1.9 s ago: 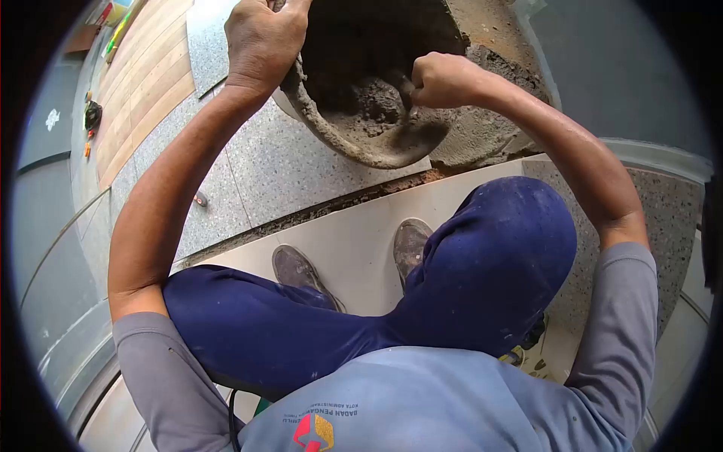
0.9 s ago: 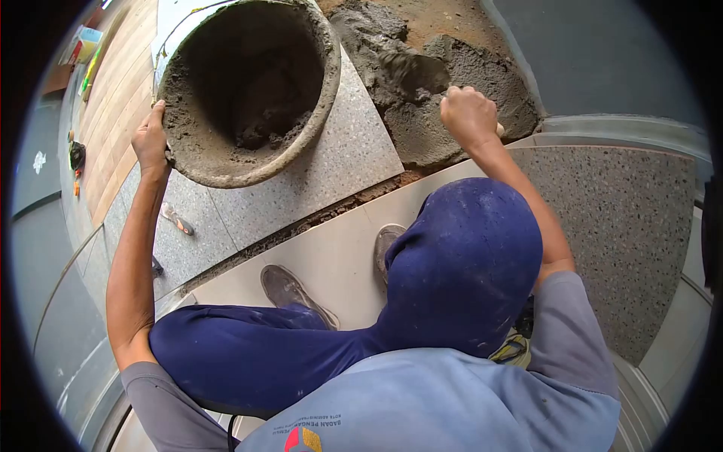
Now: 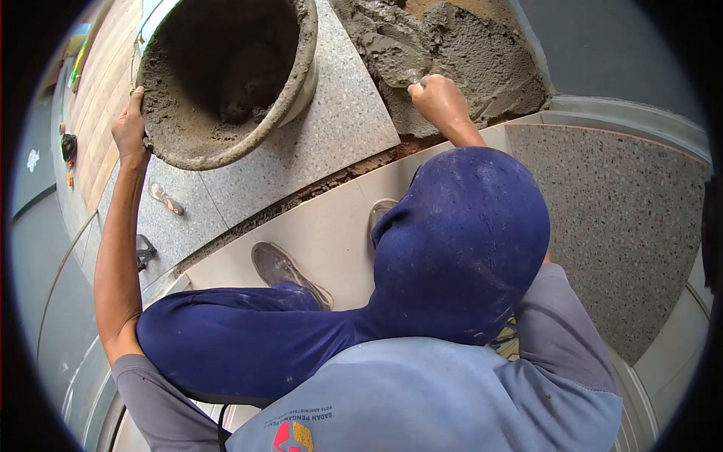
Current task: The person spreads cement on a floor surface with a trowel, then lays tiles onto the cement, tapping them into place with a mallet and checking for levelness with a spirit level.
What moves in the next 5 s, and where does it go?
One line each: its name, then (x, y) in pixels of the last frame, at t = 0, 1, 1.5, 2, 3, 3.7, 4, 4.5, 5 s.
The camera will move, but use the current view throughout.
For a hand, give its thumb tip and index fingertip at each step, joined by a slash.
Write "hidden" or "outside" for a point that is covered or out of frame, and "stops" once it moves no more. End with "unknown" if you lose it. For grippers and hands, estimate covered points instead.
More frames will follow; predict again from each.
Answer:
cement bucket: (228, 73) (228, 69) (228, 69) (229, 69) (250, 39) (275, 50) (301, 50) (282, 25) (231, 64)
cement trowel with wooden handle: (409, 75) (415, 68) (443, 23) (387, 2) outside (348, 64) (335, 95) (332, 82) outside
left hand: (141, 90)/(147, 90) (140, 90)/(147, 90) (139, 91)/(146, 90) (139, 91)/(149, 90) (144, 38)/(147, 63) outside/(197, 3) outside outside/(178, 11) (139, 88)/(151, 85)
right hand: (415, 87)/(424, 93) (421, 82)/(430, 86) (454, 30)/(461, 36) (396, 12)/(405, 15) outside (372, 70)/(383, 68) (358, 98)/(370, 94) (364, 80)/(375, 94) outside/(465, 1)

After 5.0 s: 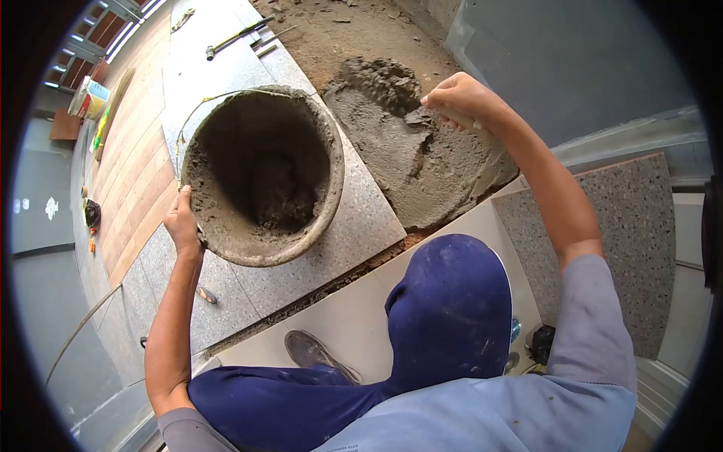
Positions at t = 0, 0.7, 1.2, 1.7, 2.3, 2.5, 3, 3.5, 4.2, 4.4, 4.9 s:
cement bucket: (263, 176) (281, 157) (306, 162) (324, 171) (299, 153) (279, 162) (264, 174) stops
cement trowel with wooden handle: (413, 99) (426, 47) (341, 139) (339, 194) (358, 162) (420, 107) (442, 77) (432, 87) (402, 84) (426, 79) (466, 88)
left hand: (186, 187)/(195, 186) (196, 142)/(206, 156) (238, 112)/(242, 126) (259, 117)/(258, 120) (210, 129)/(213, 130) (192, 157)/(200, 156) (186, 179)/(193, 177) stops
right hand: (430, 102)/(438, 111) (445, 58)/(450, 62) (356, 141)/(361, 139) (357, 199)/(362, 194) (389, 168)/(397, 180) (439, 115)/(446, 125) (449, 89)/(453, 93) (442, 90)/(448, 89) (414, 93)/(416, 95) (432, 88)/(436, 88) (473, 95)/(475, 103)

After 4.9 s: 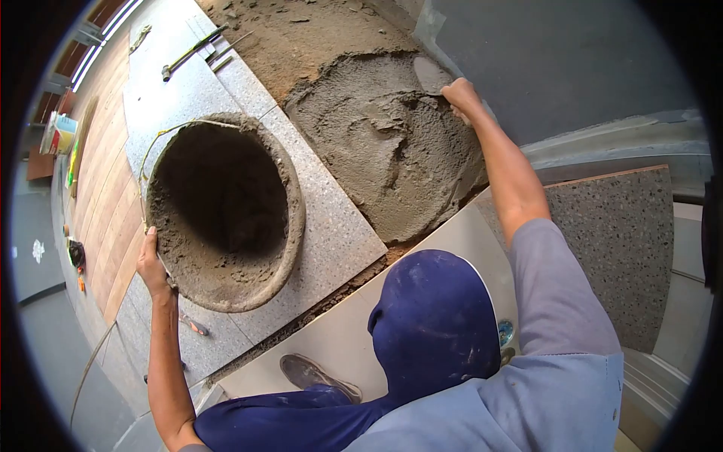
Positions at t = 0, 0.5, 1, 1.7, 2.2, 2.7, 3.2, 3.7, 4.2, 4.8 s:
cement bucket: (226, 212) (227, 211) (226, 211) (294, 225) (302, 213) (245, 197) (230, 204) stops
cement trowel with wooden handle: (439, 84) (424, 115) (461, 113) (339, 180) (328, 252) (442, 166) (486, 131) (469, 133) (460, 115) (478, 155)
left hand: (151, 231)/(158, 226) (151, 231)/(159, 226) (151, 230)/(158, 225) (209, 177)/(210, 173) (212, 178)/(209, 173) (153, 204)/(163, 199) (153, 228)/(161, 223) (154, 231)/(161, 227) stops
right hand: (448, 91)/(451, 99) (434, 124)/(440, 128) (468, 119)/(472, 125) (362, 187)/(366, 183) (348, 252)/(358, 250) (461, 180)/(460, 188) (485, 154)/(490, 152) (460, 140)/(463, 145) (443, 125)/(450, 128) (475, 157)/(469, 166)

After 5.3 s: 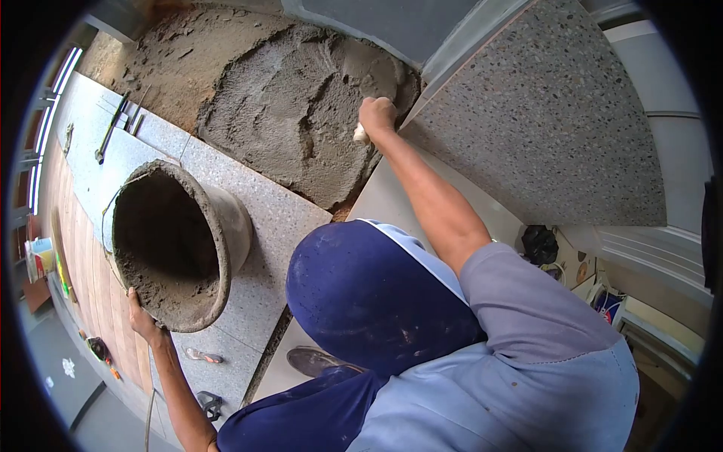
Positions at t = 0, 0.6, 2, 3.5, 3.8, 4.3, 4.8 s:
cement bucket: (177, 244) (177, 245) (178, 246) (186, 229) (190, 241) (194, 243) (192, 222)
cement trowel with wooden handle: (375, 97) (378, 104) (357, 109) (199, 178) (205, 176) (250, 205) (240, 186)
left hand: (130, 289)/(139, 283) (130, 288)/(140, 284) (132, 289)/(142, 286) (115, 257)/(122, 251) (120, 248)/(132, 251) (131, 250)/(136, 246) (120, 257)/(124, 246)
right hand: (367, 98)/(369, 110) (383, 92)/(377, 100) (355, 109)/(354, 119) (229, 184)/(231, 171) (226, 177)/(226, 166) (267, 201)/(279, 200) (263, 198)/(275, 191)

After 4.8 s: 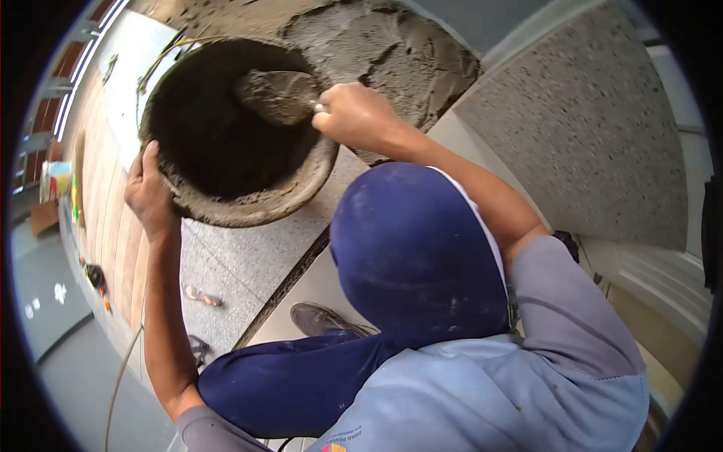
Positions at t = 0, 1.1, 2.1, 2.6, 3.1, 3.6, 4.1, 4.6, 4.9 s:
cement bucket: (239, 131) (213, 155) (212, 166) (214, 167) (216, 175) (221, 182) (220, 171) (219, 169) (213, 165)
cement trowel with wooden handle: (303, 102) (397, 44) (390, 88) (385, 121) (379, 135) (386, 114) (391, 80) (391, 77) (380, 77)
left hand: (152, 146)/(159, 139) (146, 194)/(156, 190) (150, 204)/(159, 203) stops
right hand: (324, 116)/(335, 117) (400, 59)/(404, 63) (395, 92)/(404, 101) (387, 133)/(397, 131) (383, 143)/(394, 142) (395, 124)/(404, 119) (411, 85)/(417, 79) (415, 83)/(419, 79) (390, 83)/(400, 83)

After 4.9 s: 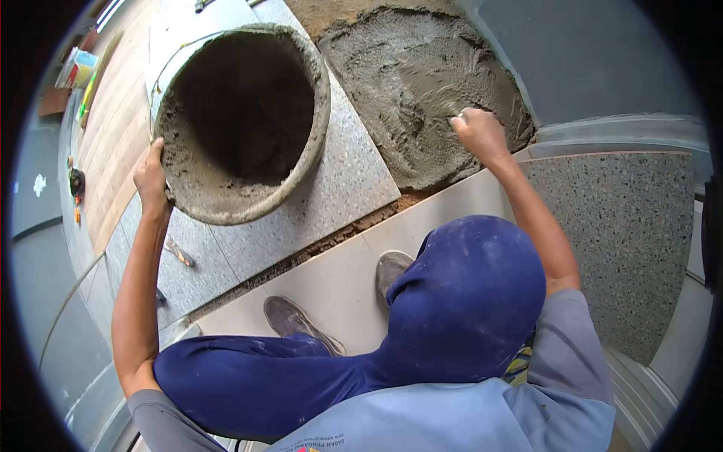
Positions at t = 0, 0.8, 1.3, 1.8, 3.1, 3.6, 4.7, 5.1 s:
cement bucket: (243, 124) (255, 124) (262, 116) (230, 126) (66, 228) (83, 263) (91, 271) (91, 271)
cement trowel with wooden handle: (452, 111) (366, 7) (275, 94) (69, 243) stops
left hand: (161, 140)/(169, 141) (160, 142)/(171, 145) (151, 112)/(149, 108) (114, 65)/(122, 79) unknown
right hand: (459, 121)/(467, 124) (400, 24)/(413, 25) (271, 124)/(277, 122) (218, 56)/(239, 31) unknown

